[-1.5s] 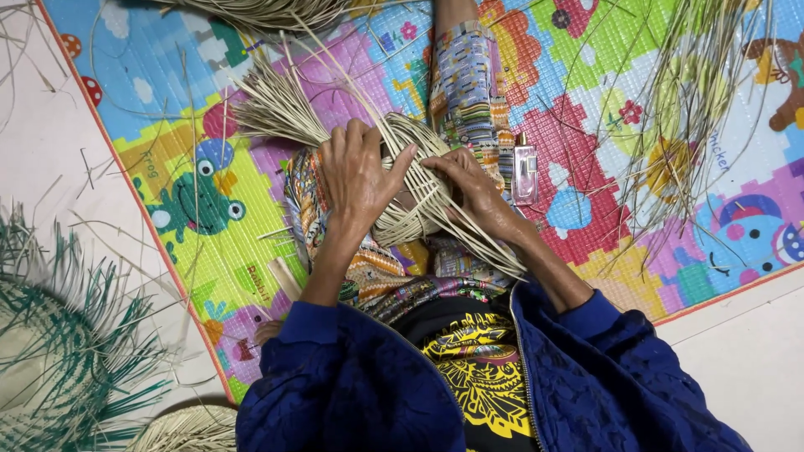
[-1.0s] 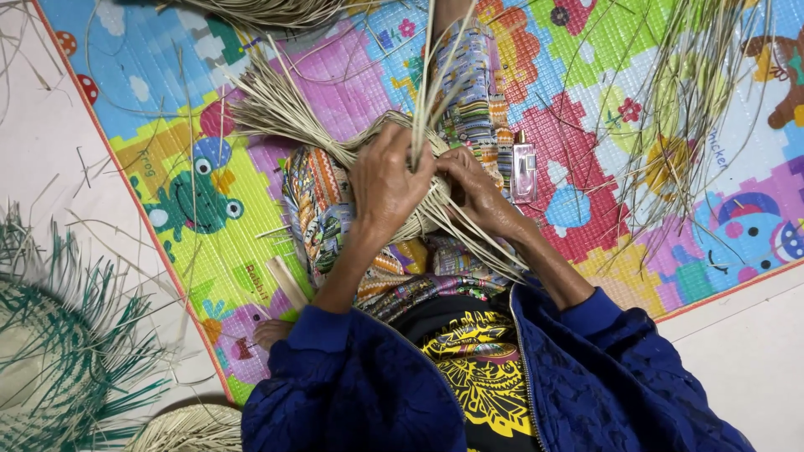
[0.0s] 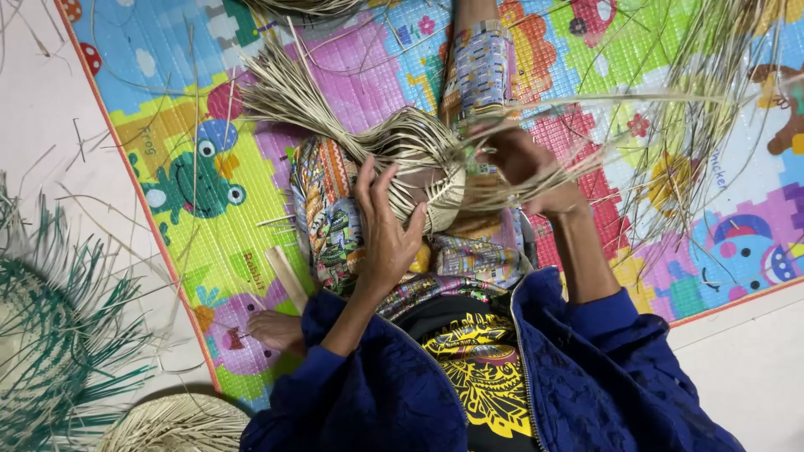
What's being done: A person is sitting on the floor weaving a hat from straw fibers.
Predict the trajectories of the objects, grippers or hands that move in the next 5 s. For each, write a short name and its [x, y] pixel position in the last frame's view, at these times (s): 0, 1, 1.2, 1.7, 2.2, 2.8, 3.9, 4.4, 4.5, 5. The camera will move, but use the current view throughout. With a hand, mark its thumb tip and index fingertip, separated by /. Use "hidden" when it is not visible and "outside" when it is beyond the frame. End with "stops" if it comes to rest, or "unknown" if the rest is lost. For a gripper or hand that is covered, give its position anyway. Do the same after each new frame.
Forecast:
left hand: [418, 202]/[400, 164] [422, 202]/[403, 164] [420, 205]/[408, 179] [419, 202]/[417, 198] [419, 202]/[415, 200] [418, 198]/[419, 200] [426, 195]/[423, 189] [429, 194]/[427, 197] [429, 193]/[426, 197] [430, 195]/[424, 185]
right hand: [522, 212]/[487, 128] [433, 179]/[431, 167] [444, 192]/[443, 164] [430, 201]/[429, 183] [427, 197]/[419, 178] [432, 208]/[434, 201] [435, 192]/[433, 183] [455, 207]/[446, 193] [450, 205]/[447, 194] [447, 163]/[442, 161]

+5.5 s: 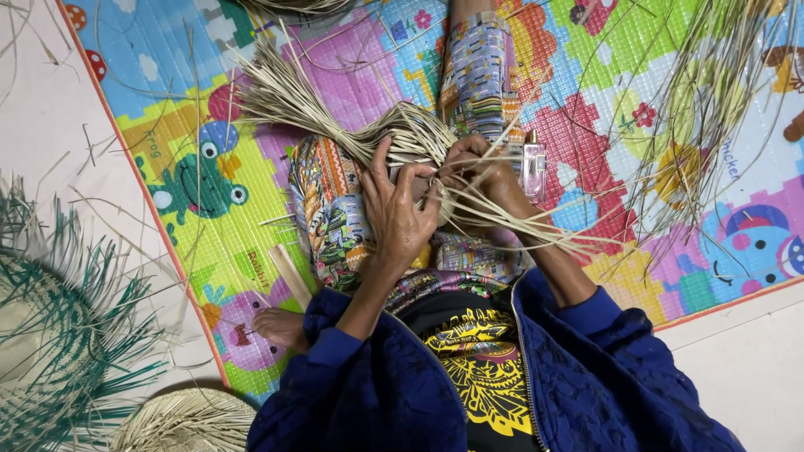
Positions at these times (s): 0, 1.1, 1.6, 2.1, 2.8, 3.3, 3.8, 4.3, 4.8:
left hand: [434, 184]/[426, 178] [440, 183]/[427, 174] [439, 181]/[432, 178] [431, 165]/[433, 171] [356, 68]/[360, 84] [398, 96]/[409, 124] [385, 89]/[396, 122] stops
right hand: [460, 168]/[449, 162] [454, 148]/[443, 138] [471, 168]/[470, 164] [440, 266]/[438, 243] [585, 208]/[631, 189] [456, 195]/[454, 156] [416, 205]/[460, 158] [437, 208]/[457, 163] [452, 176]/[443, 168]

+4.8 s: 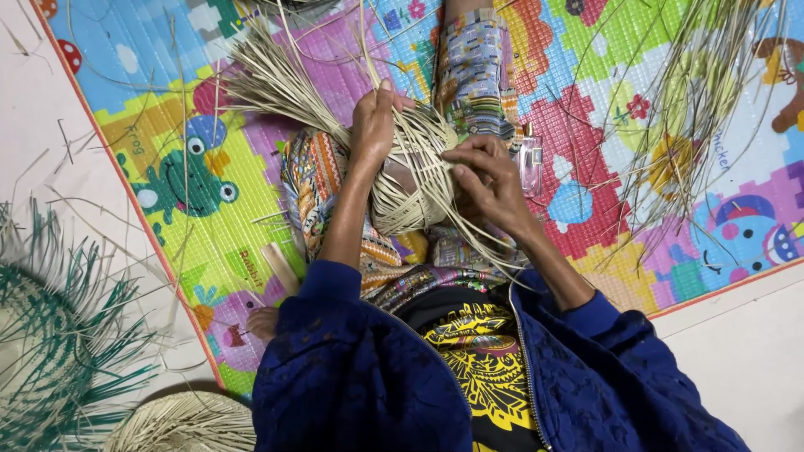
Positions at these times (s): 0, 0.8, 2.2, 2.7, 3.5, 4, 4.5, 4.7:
left hand: [384, 87]/[400, 117] [463, 210]/[463, 200] [457, 211]/[462, 195] [454, 210]/[462, 195] [454, 211]/[465, 195] [460, 210]/[464, 202] stops
right hand: [455, 171]/[446, 163] [451, 164]/[445, 161] [424, 151]/[431, 147] [438, 150]/[430, 160] [420, 164]/[416, 172] [412, 169]/[423, 170] [431, 163]/[415, 169] [417, 163]/[412, 165]

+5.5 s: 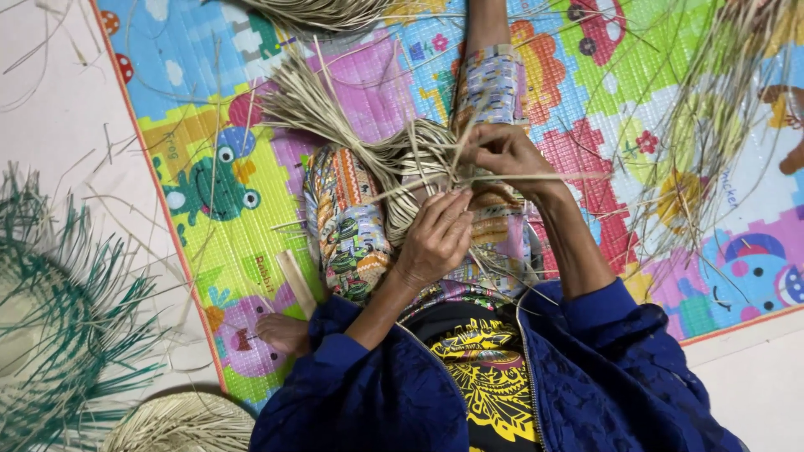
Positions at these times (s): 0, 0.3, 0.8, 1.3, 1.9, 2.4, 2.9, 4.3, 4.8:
left hand: [468, 221]/[468, 210] [458, 206]/[461, 203] [446, 191]/[447, 185] [455, 187]/[452, 183] [432, 215]/[438, 208] [328, 248]/[350, 248] [429, 198]/[429, 191] [384, 231]/[387, 232] [379, 229]/[384, 224]
right hand: [463, 162]/[458, 156] [479, 152]/[476, 147] [462, 210]/[458, 207] [506, 208]/[504, 205] [458, 191]/[452, 180] [454, 196]/[450, 189] [455, 193]/[456, 187] [452, 190]/[457, 182] [382, 229]/[389, 223]

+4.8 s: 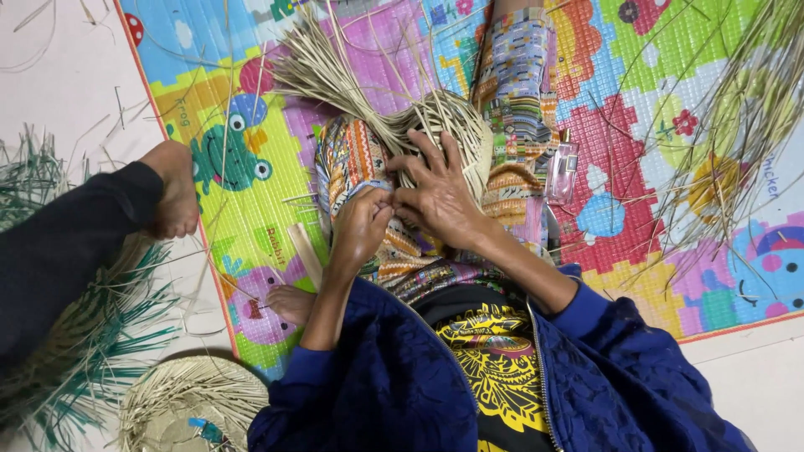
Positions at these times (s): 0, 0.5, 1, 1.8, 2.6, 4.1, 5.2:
left hand: [387, 209]/[392, 204] [292, 123]/[286, 127] [313, 211]/[313, 205] [424, 121]/[415, 115] [437, 121]/[417, 115] [519, 147]/[522, 130] [412, 201]/[413, 182]
right hand: [391, 209]/[398, 204] [395, 209]/[406, 204] [390, 208]/[401, 203] [480, 207]/[492, 194] [465, 195]/[464, 148] [468, 190]/[468, 165] [470, 187]/[445, 153]

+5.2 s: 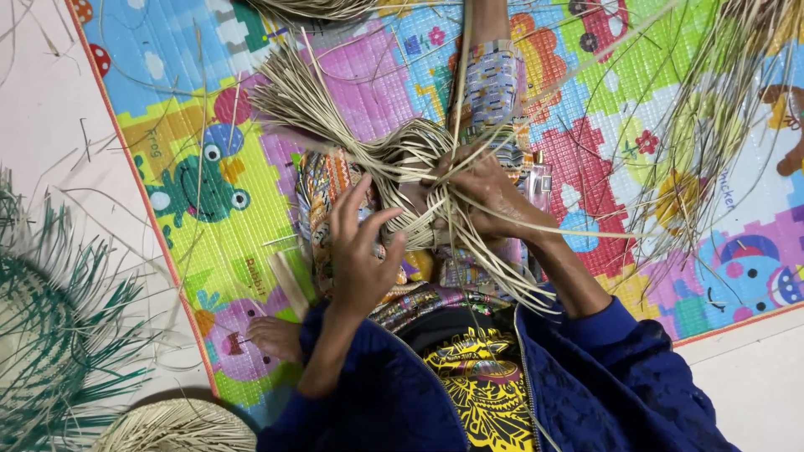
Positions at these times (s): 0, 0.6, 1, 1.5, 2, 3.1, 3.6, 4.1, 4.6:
left hand: [397, 230]/[398, 210] [426, 209]/[420, 201] [423, 207]/[420, 202] [421, 209]/[416, 206] [428, 203]/[420, 203] [430, 201]/[424, 196] [432, 197]/[427, 195] [437, 202]/[426, 189] [431, 196]/[429, 197]
right hand: [455, 215]/[429, 180] [482, 182]/[477, 172] [435, 211]/[431, 164] [434, 202]/[428, 188] [445, 211]/[442, 196] [446, 208]/[443, 193] [454, 193]/[453, 187] [484, 155]/[494, 137] [458, 176]/[448, 175]

